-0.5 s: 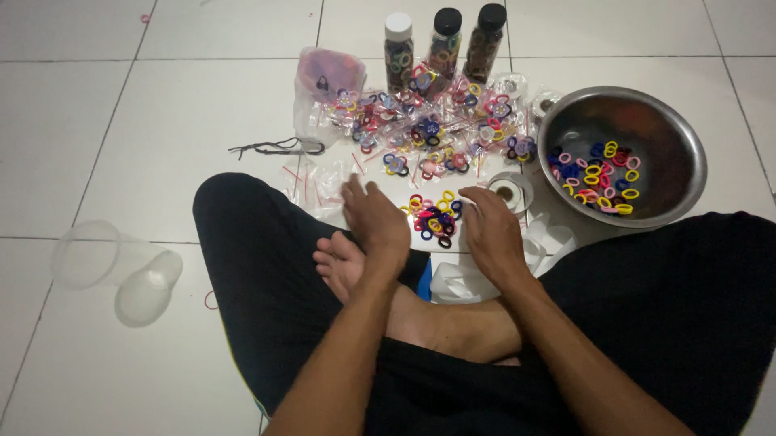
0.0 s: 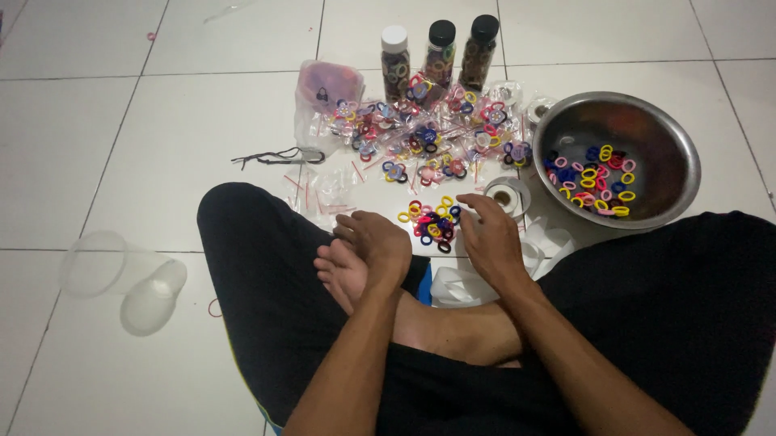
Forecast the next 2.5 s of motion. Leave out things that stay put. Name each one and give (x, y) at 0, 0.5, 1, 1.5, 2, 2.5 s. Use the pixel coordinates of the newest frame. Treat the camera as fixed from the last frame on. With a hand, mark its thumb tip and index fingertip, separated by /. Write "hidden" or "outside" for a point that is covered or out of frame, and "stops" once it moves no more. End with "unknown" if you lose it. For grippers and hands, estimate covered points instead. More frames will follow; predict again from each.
small clear zip bag: (342, 220) (386, 216) (438, 210) (445, 215) stops
left hand: (381, 233)/(359, 219) (383, 226)/(386, 220) (443, 226)/(438, 205) (450, 207)/(444, 199) (456, 217)/(440, 210) (445, 216)/(434, 219)
right hand: (467, 211)/(458, 196) (457, 212)/(449, 202) (456, 204)/(455, 188) (457, 212)/(462, 183) (465, 204)/(452, 196) (449, 218)/(447, 213)

